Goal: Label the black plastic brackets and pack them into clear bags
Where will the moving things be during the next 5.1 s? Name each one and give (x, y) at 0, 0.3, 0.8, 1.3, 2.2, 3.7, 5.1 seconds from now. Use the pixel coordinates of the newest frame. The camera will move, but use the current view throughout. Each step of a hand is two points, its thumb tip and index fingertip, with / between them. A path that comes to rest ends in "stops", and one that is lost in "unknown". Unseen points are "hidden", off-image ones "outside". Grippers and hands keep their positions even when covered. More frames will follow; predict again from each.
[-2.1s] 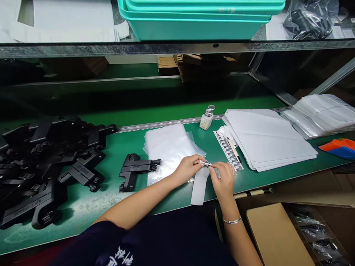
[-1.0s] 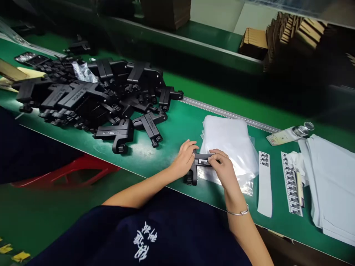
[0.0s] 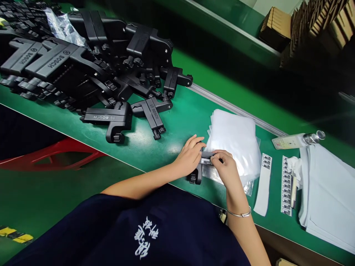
left hand: (198, 152)/(206, 148) (198, 152)/(206, 148) (198, 152)/(206, 148) (198, 152)/(206, 148) (197, 166)/(204, 162) (200, 170)/(209, 157) (201, 172)/(209, 152)
right hand: (212, 157)/(213, 164) (213, 157)/(214, 163) (212, 157)/(212, 163) (212, 157)/(212, 163) (212, 157)/(213, 163) (215, 165)/(212, 161) (214, 160)/(213, 166)

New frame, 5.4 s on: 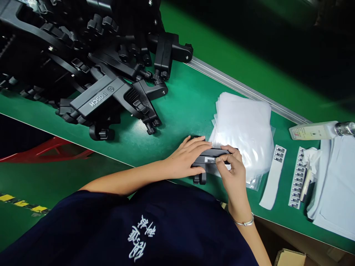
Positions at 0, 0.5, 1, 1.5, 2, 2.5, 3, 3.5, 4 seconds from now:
black plastic bracket: (205, 157) (206, 156) (207, 157) (205, 159) (269, 202) (279, 205) (290, 202) (263, 181) (264, 186)
small black-and-white label: (210, 160) (211, 159) (211, 161) (210, 161) hidden hidden hidden (265, 191) (270, 195)
clear plastic bag: hidden hidden hidden hidden (242, 152) (244, 158) (226, 144) stops
left hand: (204, 170)/(213, 148) (199, 170)/(208, 163) (203, 178)/(211, 163) (183, 160)/(190, 144) (250, 170)/(250, 165) (247, 160)/(237, 160) (216, 161)/(214, 162) (220, 154)/(220, 150) (223, 148)/(219, 149)
right hand: (218, 159)/(216, 164) (221, 159)/(219, 162) (222, 165)/(222, 150) (215, 165)/(217, 147) (267, 213)/(283, 209) (280, 218)/(290, 210) (305, 218)/(277, 196) (264, 199)/(272, 189) (269, 204)/(274, 195)

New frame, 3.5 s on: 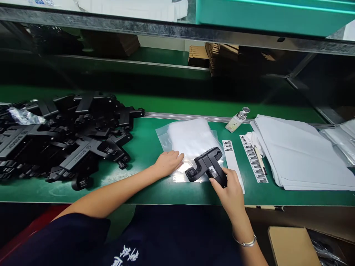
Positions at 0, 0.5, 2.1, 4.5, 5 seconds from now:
black plastic bracket: (209, 166) (215, 170) hidden hidden hidden
small black-and-white label: (213, 172) (221, 174) hidden hidden hidden
clear plastic bag: (184, 153) (184, 153) (216, 197) hidden hidden
left hand: (182, 162)/(181, 159) (181, 157)/(179, 159) (200, 185)/(211, 177) (190, 169)/(194, 161) (30, 140)/(15, 137)
right hand: (212, 178)/(219, 169) (221, 180)/(226, 173) unknown

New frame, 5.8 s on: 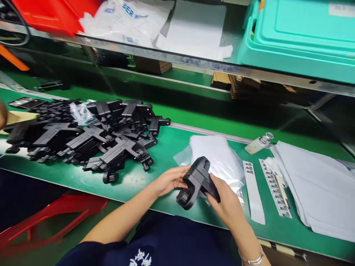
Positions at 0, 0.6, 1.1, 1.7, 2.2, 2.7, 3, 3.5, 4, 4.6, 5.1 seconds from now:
black plastic bracket: (198, 181) (221, 193) (230, 199) (206, 187) (205, 187) (202, 184) (204, 185) (210, 182) (203, 171) (220, 188) (219, 183)
left hand: (188, 177)/(197, 171) (218, 200)/(212, 177) (221, 206)/(222, 186) (202, 172)/(202, 169) (198, 186)/(196, 170) (195, 168)/(195, 165) (195, 166)/(197, 165) (200, 166)/(203, 165) (190, 155)/(198, 163) (214, 183)/(216, 160) (208, 190)/(209, 159)
right hand: (206, 190)/(207, 171) (250, 196)/(238, 198) (236, 206)/(238, 187) (235, 198)/(226, 188) (233, 185)/(233, 204) (225, 188)/(221, 200) (225, 190)/(221, 195) (231, 187)/(227, 192) (199, 195)/(204, 207) (218, 195)/(221, 180) (233, 191)/(235, 177)

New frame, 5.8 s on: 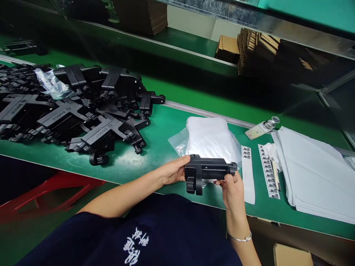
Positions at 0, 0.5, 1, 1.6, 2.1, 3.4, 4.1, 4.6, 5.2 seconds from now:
black plastic bracket: (206, 171) (195, 169) (193, 154) (194, 155) (194, 155) (189, 161) (190, 161) (193, 161) (217, 176)
white label backing strip: (248, 174) (248, 174) (245, 176) (227, 194) (256, 174) stops
small black-and-white label: hidden hidden hidden (250, 183) (256, 168) (195, 162) (197, 162) (197, 163) hidden
left hand: (193, 155)/(197, 160) (197, 146)/(202, 152) (193, 144)/(189, 132) (247, 181)/(246, 181) (234, 165)/(244, 151) (185, 156)/(190, 146) (188, 169)/(195, 165) (190, 175)/(200, 166) (192, 154)/(195, 154)
right hand: (226, 173)/(223, 170) (211, 184)/(217, 167) (248, 166)/(250, 171) (258, 190)/(256, 185) (262, 178)/(258, 173) (200, 159)/(200, 165) (203, 162)/(203, 157) (207, 167)/(206, 155) (219, 188)/(228, 181)

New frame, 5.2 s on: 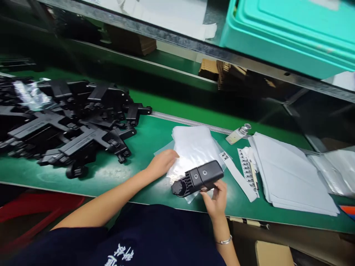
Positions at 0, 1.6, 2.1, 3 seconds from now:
black plastic bracket: (199, 178) (184, 191) (177, 185) (195, 188)
small black-and-white label: hidden (192, 188) (179, 186) hidden
clear plastic bag: (186, 163) (177, 164) (163, 158) (205, 200)
left hand: (176, 160)/(180, 160) (172, 175)/(172, 177) (169, 170)/(175, 164) (190, 185)/(201, 178)
right hand: (203, 190)/(210, 183) (200, 203)/(195, 191) (191, 194)/(189, 183) (193, 197)/(188, 186)

